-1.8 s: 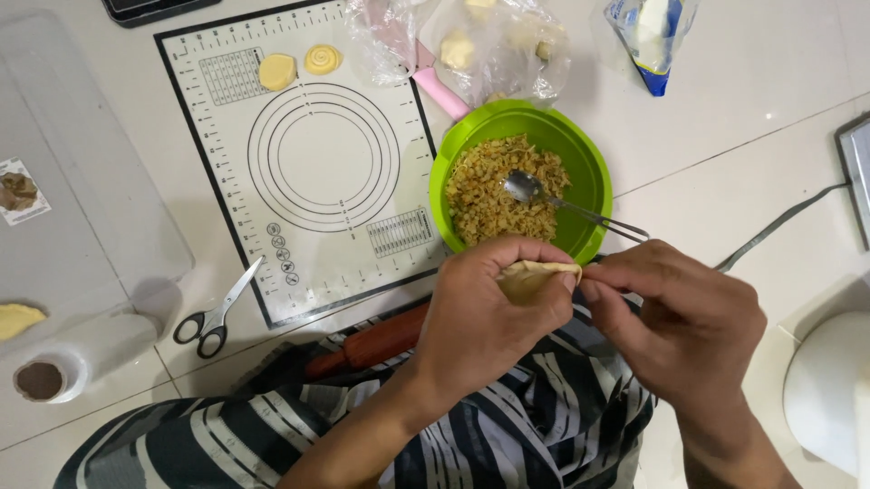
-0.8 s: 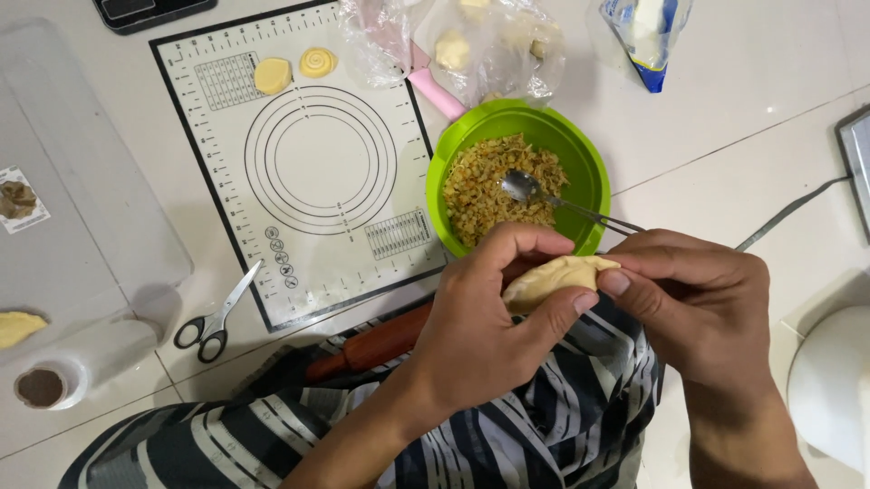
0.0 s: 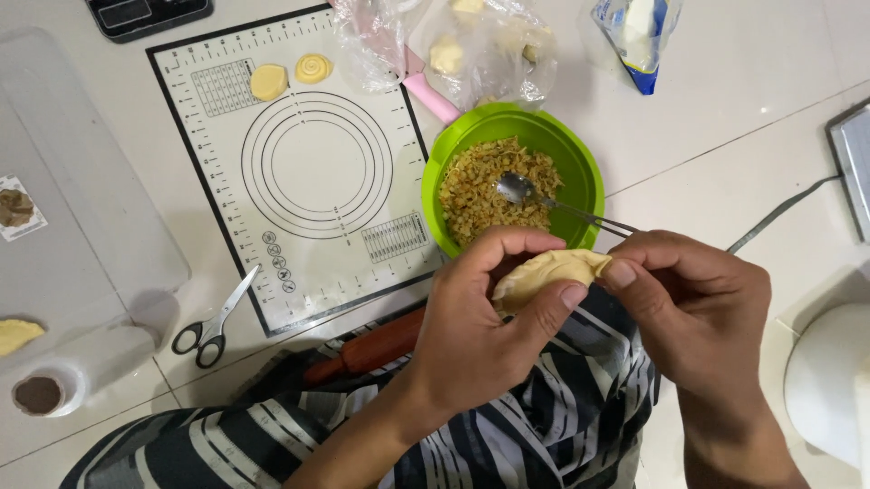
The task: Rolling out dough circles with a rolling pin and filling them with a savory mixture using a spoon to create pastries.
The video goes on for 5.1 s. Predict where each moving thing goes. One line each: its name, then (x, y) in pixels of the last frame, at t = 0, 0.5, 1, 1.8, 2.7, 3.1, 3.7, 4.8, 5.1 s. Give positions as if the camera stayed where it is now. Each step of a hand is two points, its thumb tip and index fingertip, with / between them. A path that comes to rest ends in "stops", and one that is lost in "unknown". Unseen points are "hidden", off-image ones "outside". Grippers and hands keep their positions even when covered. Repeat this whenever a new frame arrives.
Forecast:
crimped half-moon pastry: (548, 274) (539, 287) (529, 295) (520, 282) (521, 282) (524, 281) (538, 289) (558, 292) (564, 293)
left hand: (574, 296)/(560, 252) (575, 304)/(559, 271) (558, 310)/(547, 264) (548, 293)/(529, 239) (555, 294)/(525, 221) (552, 294)/(525, 215) (525, 327)/(529, 207) (559, 322)/(583, 261) (560, 330)/(569, 243)
right hand: (610, 272)/(609, 270) (588, 293)/(582, 272) (572, 311)/(581, 296) (593, 308)/(583, 280) (576, 290)/(573, 280) (587, 285)/(573, 278) (587, 282)/(569, 259) (588, 293)/(583, 257) (599, 289)/(602, 257)

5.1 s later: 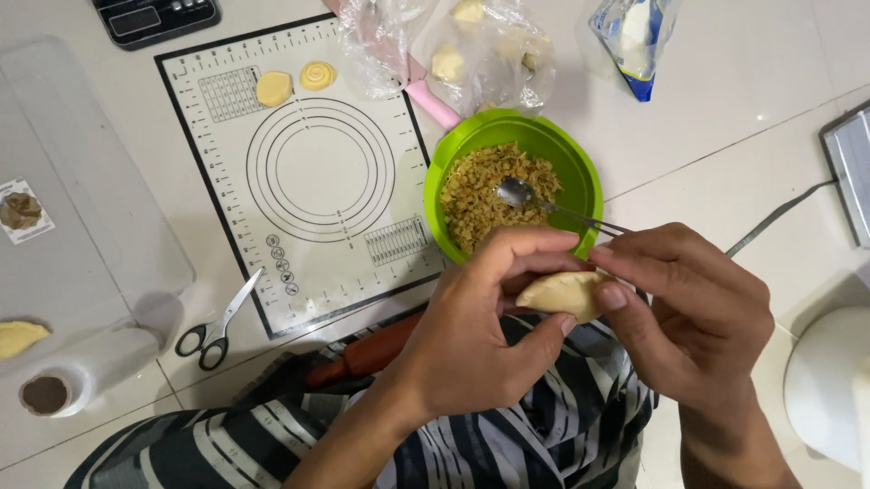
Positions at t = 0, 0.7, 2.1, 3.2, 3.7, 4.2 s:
crimped half-moon pastry: (564, 293) (564, 301) (559, 269) (598, 274) (568, 250) (554, 245)
left hand: (561, 329)/(569, 244) (565, 332)/(563, 248) (556, 277)/(555, 244) (547, 280)/(572, 265) (542, 257)/(542, 204) (552, 268)/(540, 221)
right hand: (599, 290)/(601, 258) (591, 298)/(585, 279) (578, 283)/(581, 246) (630, 287)/(607, 237) (575, 292)/(600, 225) (588, 275)/(613, 214)

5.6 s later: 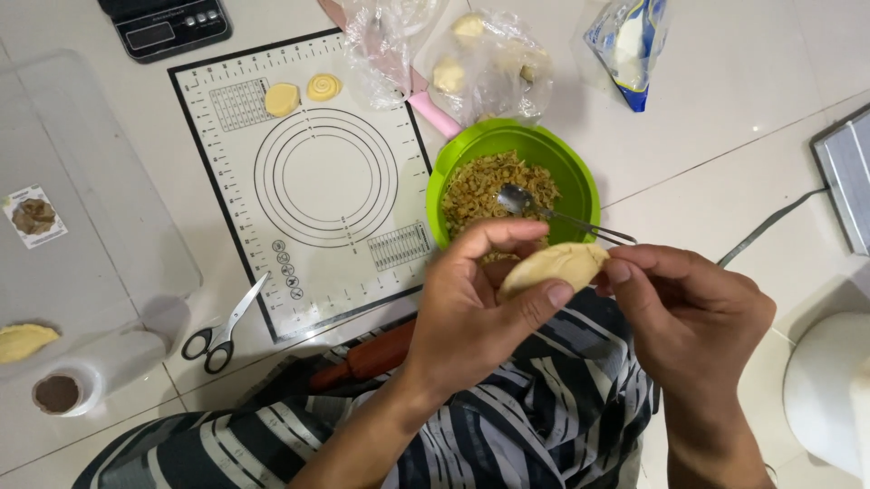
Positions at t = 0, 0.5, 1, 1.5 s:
crimped half-moon pastry: (553, 270) (525, 289) stops
left hand: (563, 296)/(549, 233) (561, 306)/(549, 282) (553, 300)/(543, 262) (560, 305)/(544, 249)
right hand: (611, 269)/(624, 249) (578, 315)/(582, 282) (565, 306)/(579, 301) (578, 308)/(580, 296)

